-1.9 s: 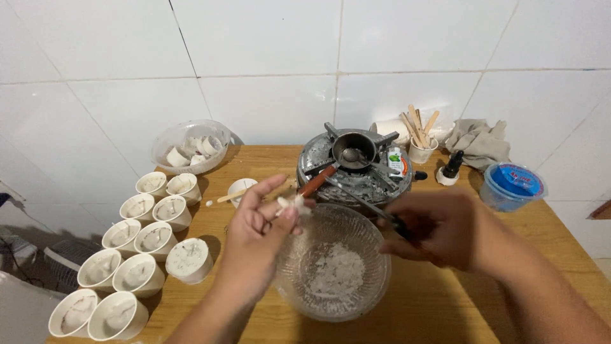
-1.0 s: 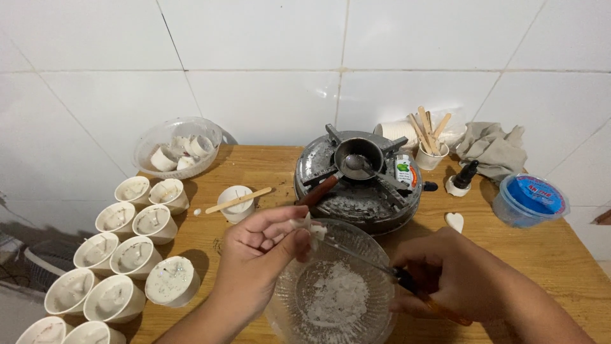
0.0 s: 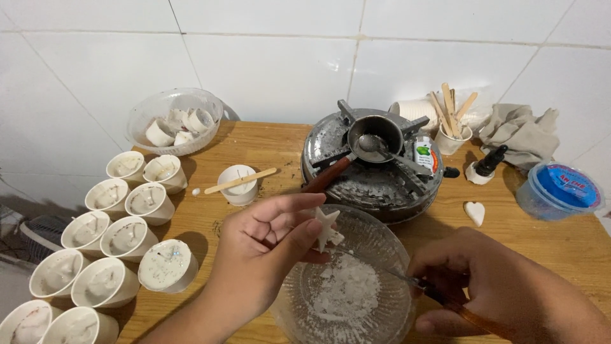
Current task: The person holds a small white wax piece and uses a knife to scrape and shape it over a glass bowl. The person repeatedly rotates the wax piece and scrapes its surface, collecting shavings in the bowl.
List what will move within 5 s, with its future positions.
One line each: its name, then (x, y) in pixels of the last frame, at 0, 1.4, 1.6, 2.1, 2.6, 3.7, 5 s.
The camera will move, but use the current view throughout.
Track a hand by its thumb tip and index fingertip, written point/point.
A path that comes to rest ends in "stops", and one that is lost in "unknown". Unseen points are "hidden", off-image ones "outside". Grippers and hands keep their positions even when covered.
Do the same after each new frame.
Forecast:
small white wax star: (327, 228) (323, 228) (323, 228) (324, 229) (327, 234) (320, 228) (260, 210)
scissors with black and amber handles: (414, 282) (413, 279) (413, 281) (416, 283) (417, 285) (427, 293) (399, 301)
left hand: (318, 226)/(324, 199) (317, 223)/(324, 201) (317, 223)/(322, 201) (318, 223)/(325, 201) (321, 228)/(328, 207) (306, 222)/(311, 195) (248, 207)/(254, 178)
right hand: (413, 327)/(412, 304) (409, 301)/(412, 304) (408, 301)/(409, 304) (412, 305)/(420, 307) (413, 307)/(416, 311) (433, 316)/(437, 321) (401, 323)/(406, 319)

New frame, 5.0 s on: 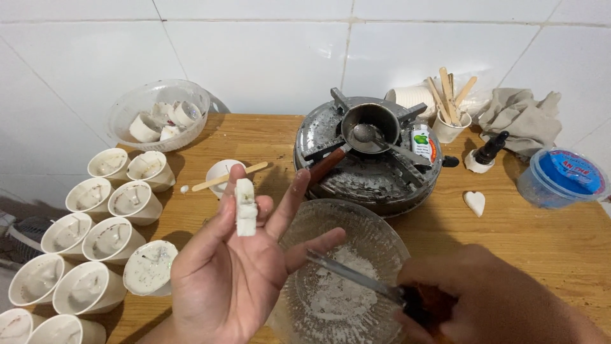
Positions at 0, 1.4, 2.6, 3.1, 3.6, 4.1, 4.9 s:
small white wax star: (245, 207) (308, 307) (333, 330) (240, 256) (243, 267) (253, 282) (312, 296)
scissors with black and amber handles: (395, 294) (394, 266) (390, 260) (394, 257) (375, 288) (408, 251) (393, 273)
left hand: (232, 204)/(238, 173) (299, 294)/(293, 268) (330, 298)/(338, 212) (238, 240)/(269, 192) (234, 248)/(267, 195) (242, 259)/(270, 203) (300, 304)/(303, 271)
right hand: (398, 317)/(403, 312) (405, 288)/(415, 287) (390, 283)/(402, 286) (398, 283)/(403, 265) (389, 308)/(394, 301) (417, 274)/(420, 269) (393, 293)/(408, 300)

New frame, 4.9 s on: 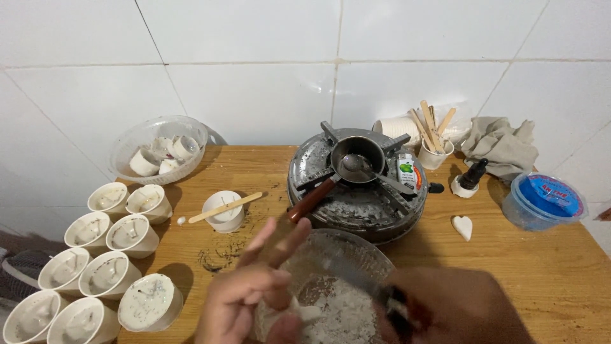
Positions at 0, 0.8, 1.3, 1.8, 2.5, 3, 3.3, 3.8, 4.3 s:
small white wax star: (298, 314) (308, 307) (288, 254) (289, 236) (295, 253) (297, 258) (301, 253) (307, 258) (309, 250)
scissors with black and amber handles: (382, 293) (398, 259) (424, 288) (417, 280) (418, 307) (419, 304) (424, 302) (394, 278) (394, 272)
left hand: (287, 321)/(291, 291) (320, 313)/(311, 275) (285, 260)/(260, 229) (283, 247)/(276, 205) (294, 270)/(282, 219) (291, 274)/(287, 234) (304, 280)/(292, 233) (291, 260)/(305, 241) (301, 250)/(306, 226)
right hand: (383, 314)/(397, 319) (392, 272)/(405, 269) (400, 319)/(396, 288) (445, 340)/(397, 304) outside/(402, 323) outside/(400, 316) outside/(408, 315) (384, 310)/(388, 277) (388, 307)/(382, 272)

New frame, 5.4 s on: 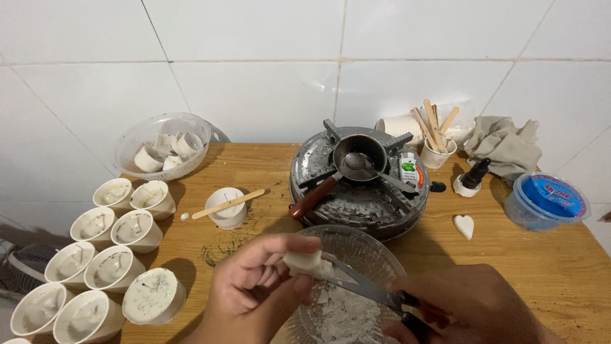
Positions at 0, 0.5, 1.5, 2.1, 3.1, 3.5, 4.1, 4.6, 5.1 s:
left hand: (311, 281)/(319, 248) (314, 281)/(321, 248) (317, 285)/(318, 258) (321, 284)/(322, 258) (318, 284)/(319, 255) (319, 282)/(320, 253) (318, 285)/(321, 258) (318, 285)/(321, 256) (322, 286)/(325, 260)
right hand: (388, 322)/(384, 296) (387, 323)/(391, 305) (395, 323)/(393, 310) (414, 313)/(404, 315) (410, 313)/(405, 311) (418, 310)/(406, 309) (415, 312)/(400, 307) (425, 309)/(402, 296) (417, 313)/(403, 305)

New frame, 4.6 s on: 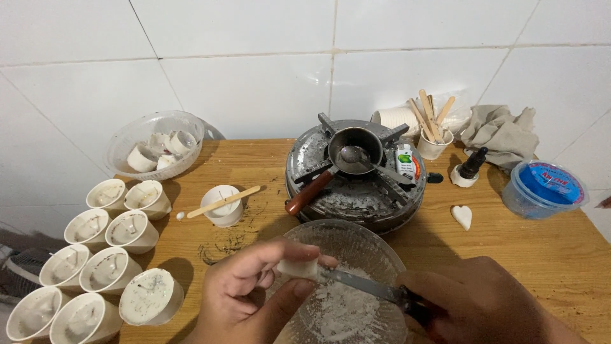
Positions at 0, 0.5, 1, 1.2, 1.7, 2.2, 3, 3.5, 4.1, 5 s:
small white wax star: (299, 269) (301, 272) (306, 267) (304, 278) (304, 270) (310, 271) stops
scissors with black and amber handles: (395, 295) (395, 299) (400, 284) (404, 278) (393, 292) (395, 301) (401, 303) stops
left hand: (311, 283)/(314, 254) (316, 284)/(318, 258) (306, 279)/(318, 265) (326, 309)/(318, 274) (323, 292)/(319, 259) (327, 289)/(324, 257) (327, 287)/(328, 253) stops
right hand: (422, 302)/(398, 290) (414, 307)/(399, 299) (421, 298)/(427, 301) (411, 287)/(428, 290) (401, 295)/(400, 294) (394, 312)/(396, 305) (399, 317)/(429, 322) (400, 319)/(431, 325) (404, 317)/(422, 325) (402, 317)/(430, 324)

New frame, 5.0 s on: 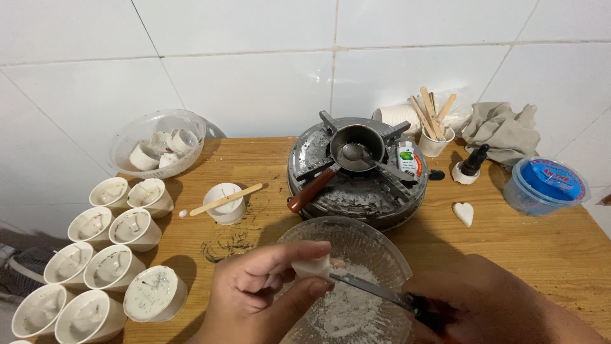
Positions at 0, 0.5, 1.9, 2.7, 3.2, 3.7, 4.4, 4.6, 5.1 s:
scissors with black and amber handles: (405, 300) (404, 297) (403, 295) (401, 295) (402, 299) (400, 292) (399, 294) (399, 297) (405, 285)
left hand: (330, 286)/(329, 249) (329, 288)/(330, 249) (327, 287)/(329, 246) (327, 284)/(331, 245) (327, 279)/(331, 241) (324, 280)/(328, 238) (309, 264)/(330, 225) (314, 272)/(335, 233) (311, 271)/(335, 236)
right hand: (401, 315)/(429, 322) (423, 316)/(419, 313) (413, 307)/(418, 312) (401, 309)/(423, 310) (401, 312)/(421, 315) (397, 303)/(419, 308) (412, 307)/(407, 307) (406, 310)/(403, 309) (420, 306)/(425, 310)

